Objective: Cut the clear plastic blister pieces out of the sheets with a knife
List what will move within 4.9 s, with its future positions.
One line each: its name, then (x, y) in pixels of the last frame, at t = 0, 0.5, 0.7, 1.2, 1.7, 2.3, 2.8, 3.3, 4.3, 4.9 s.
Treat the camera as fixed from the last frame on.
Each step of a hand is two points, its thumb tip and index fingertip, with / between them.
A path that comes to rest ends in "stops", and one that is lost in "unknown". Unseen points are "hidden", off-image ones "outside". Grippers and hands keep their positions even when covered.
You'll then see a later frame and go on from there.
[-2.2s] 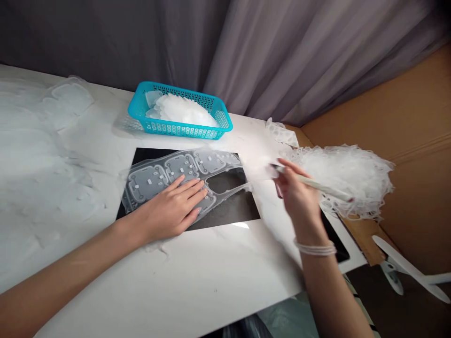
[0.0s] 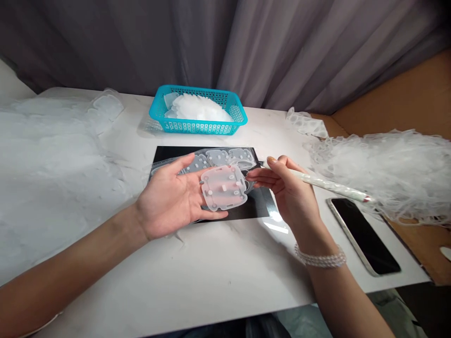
white craft knife: (316, 181) (307, 181) (297, 182) (293, 184) (251, 93) (282, 172) (249, 186) (242, 187) (213, 239) (353, 182)
clear plastic blister sheet: (208, 161) (208, 161) (208, 161) (208, 161) (208, 161) (202, 184) (196, 179) (199, 176) (199, 176) (203, 178)
clear plastic blister piece: (223, 188) (224, 191) (225, 194) (225, 191) (218, 98) hidden hidden hidden hidden hidden
clear plastic blister piece: hidden hidden hidden hidden (205, 189) (220, 186) (216, 184) (218, 181) (218, 181) (284, 167)
clear plastic blister piece: hidden hidden hidden hidden (173, 203) (194, 206) hidden hidden hidden hidden
left hand: (198, 153)/(233, 170) (201, 157)/(236, 173) (204, 158)/(239, 176) (202, 158)/(232, 176) (224, 212)/(235, 206) (264, 214)/(256, 188) (211, 225)/(209, 198) (207, 226)/(209, 201) stops
right hand: (268, 156)/(277, 177) (255, 166)/(273, 178) (246, 175)/(268, 182) (242, 178)/(265, 180) (244, 81)/(250, 88) (251, 152)/(247, 149) (212, 185)/(216, 186) (208, 189)/(208, 195) (206, 204)/(197, 193) (309, 160)/(308, 159)

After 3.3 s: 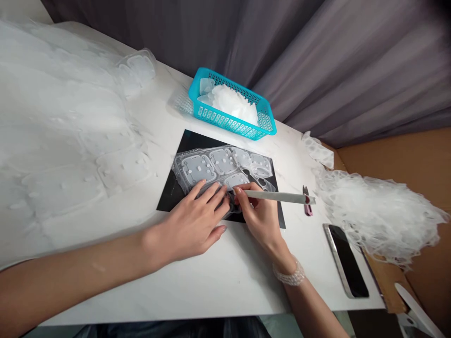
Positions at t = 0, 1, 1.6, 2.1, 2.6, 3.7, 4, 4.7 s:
white craft knife: (273, 196) (230, 237) (369, 217) (358, 235) (282, 212) (300, 227) (302, 226) (304, 222)
clear plastic blister sheet: (220, 173) (220, 173) (225, 175) (234, 176) (241, 183) (252, 176) stops
clear plastic blister piece: (235, 181) (235, 181) (298, 185) (231, 196) (214, 175) (222, 189) stops
left hand: (227, 223)/(229, 199) (221, 222)/(227, 200) (227, 222)/(232, 199) (258, 187)/(257, 194) (233, 169)/(236, 170) (227, 174)/(240, 175) (228, 173)/(238, 172) (227, 172)/(238, 172)
right hand: (237, 188)/(234, 193) (228, 202)/(220, 188) (333, 187)/(331, 185) (299, 185)/(280, 188) (272, 187)/(281, 195) (252, 194)/(276, 201) (255, 193)/(277, 199) (256, 193)/(274, 199)

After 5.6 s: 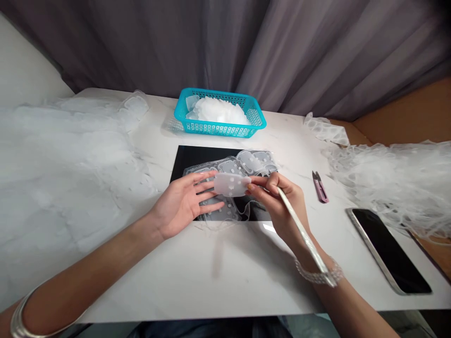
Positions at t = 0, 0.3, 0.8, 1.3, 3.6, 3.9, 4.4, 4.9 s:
white craft knife: (302, 230) (312, 253) (299, 215) (258, 113) hidden (257, 208) (248, 207) (242, 227)
clear plastic blister sheet: (228, 171) (228, 171) (228, 171) (228, 171) (234, 181) (231, 171) stops
clear plastic blister piece: (232, 185) (218, 194) (218, 197) (247, 98) hidden hidden hidden hidden
clear plastic blister piece: hidden hidden hidden (216, 209) (232, 193) (228, 186) stops
left hand: (208, 173)/(219, 172) (200, 170)/(219, 176) (201, 172)/(220, 171) (209, 181)/(216, 165) (221, 226)/(227, 204) (215, 225)/(221, 202) (214, 226)/(218, 201) (211, 225)/(217, 206)
right hand: (250, 185)/(275, 198) (250, 197)/(277, 212) (243, 187)/(264, 194) (256, 100)/(259, 106) (311, 262)/(287, 233) (220, 187)/(226, 190) (217, 195)/(221, 205) (219, 200)/(217, 203)

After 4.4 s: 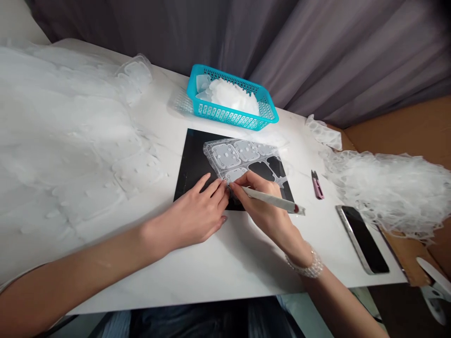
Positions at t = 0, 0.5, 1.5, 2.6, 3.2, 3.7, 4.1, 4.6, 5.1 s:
white craft knife: (268, 198) (260, 217) (237, 237) (343, 199) (319, 190) (332, 203) (329, 201) (324, 220) (375, 203)
clear plastic blister sheet: (241, 161) (241, 161) (241, 161) (257, 165) (262, 171) (271, 172) stops
clear plastic blister piece: (235, 176) (235, 176) (235, 176) (235, 184) (223, 171) (240, 178) (240, 178) (258, 163) (230, 174)
left hand: (227, 215)/(229, 191) (225, 214)/(229, 196) (220, 214)/(222, 207) (264, 182)/(257, 186) (247, 163)/(244, 163) (248, 171)/(256, 171) (246, 170)/(254, 171) (238, 157)/(240, 168) (238, 164)/(244, 165)
right hand: (234, 184)/(238, 194) (236, 189)/(233, 193) (227, 194)/(216, 188) (302, 164)/(289, 176) (289, 169)/(305, 176) (279, 176)/(299, 185) (280, 175)/(296, 184) (281, 179)/(300, 196) (362, 158)/(338, 167)

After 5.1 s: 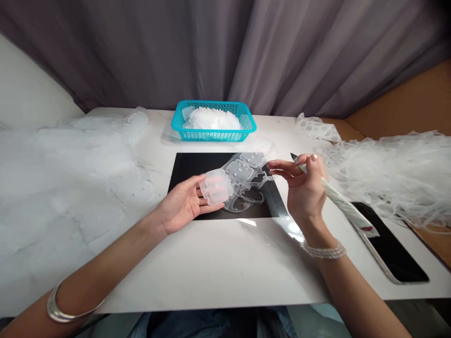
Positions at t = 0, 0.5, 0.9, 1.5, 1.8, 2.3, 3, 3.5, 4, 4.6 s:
white craft knife: (335, 195) (331, 186) (333, 182) (317, 169) (285, 161) (273, 167) (265, 183) (294, 167) (280, 178) (267, 182)
clear plastic blister sheet: (241, 178) (241, 178) (244, 179) (234, 194) (224, 194) (217, 194) (217, 194) (224, 194) (216, 195) (217, 191)
clear plastic blister piece: (216, 187) (202, 113) hidden hidden hidden hidden hidden hidden hidden hidden
left hand: (209, 178)/(219, 178) (220, 128)/(214, 102) (249, 208)/(247, 191) (222, 254)/(215, 251) (257, 187)/(257, 177) (248, 187)/(252, 175) (246, 188)/(246, 173) (242, 189)/(249, 175) (243, 191)/(249, 178) (227, 206)/(229, 189)
right hand: (311, 155)/(298, 166) (316, 152)/(299, 156) (316, 153)/(304, 155) (286, 151)/(287, 157) (257, 157)/(261, 164) (250, 165)/(252, 172) (247, 171)/(241, 169) (269, 158)/(258, 156) (256, 169)/(248, 168) (239, 172)/(239, 174)

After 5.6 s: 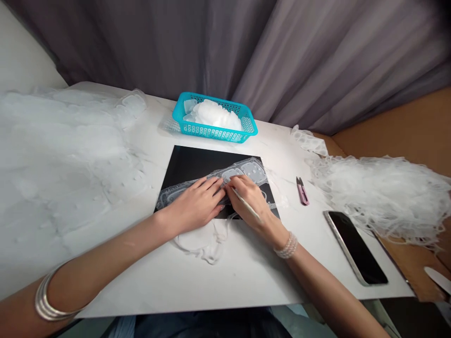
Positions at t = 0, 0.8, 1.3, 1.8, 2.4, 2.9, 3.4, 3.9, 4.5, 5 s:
white craft knife: (244, 202) (336, 177) (302, 222) (284, 205) (271, 193) (261, 195) (257, 199) (274, 188) (327, 227) (339, 228)
clear plastic blister sheet: (211, 188) (220, 190) (234, 186) (228, 192) (221, 199) (219, 202) (215, 205) (226, 189) (252, 188) (252, 188)
clear plastic blister piece: (233, 176) (283, 168) (231, 191) (224, 191) (226, 183) (220, 183) (222, 185) (248, 199) (242, 190) (251, 187)
left hand: (223, 203)/(225, 189) (217, 203)/(225, 187) (240, 173)/(240, 187) (233, 185)/(231, 184) (229, 175)/(228, 172) (230, 179)/(223, 179) (236, 189)/(227, 192) (269, 209)/(254, 208) (255, 187)/(234, 191) (249, 185)/(250, 185)
right hand: (230, 184)/(227, 193) (301, 160)/(288, 156) (254, 188)/(231, 190) unknown

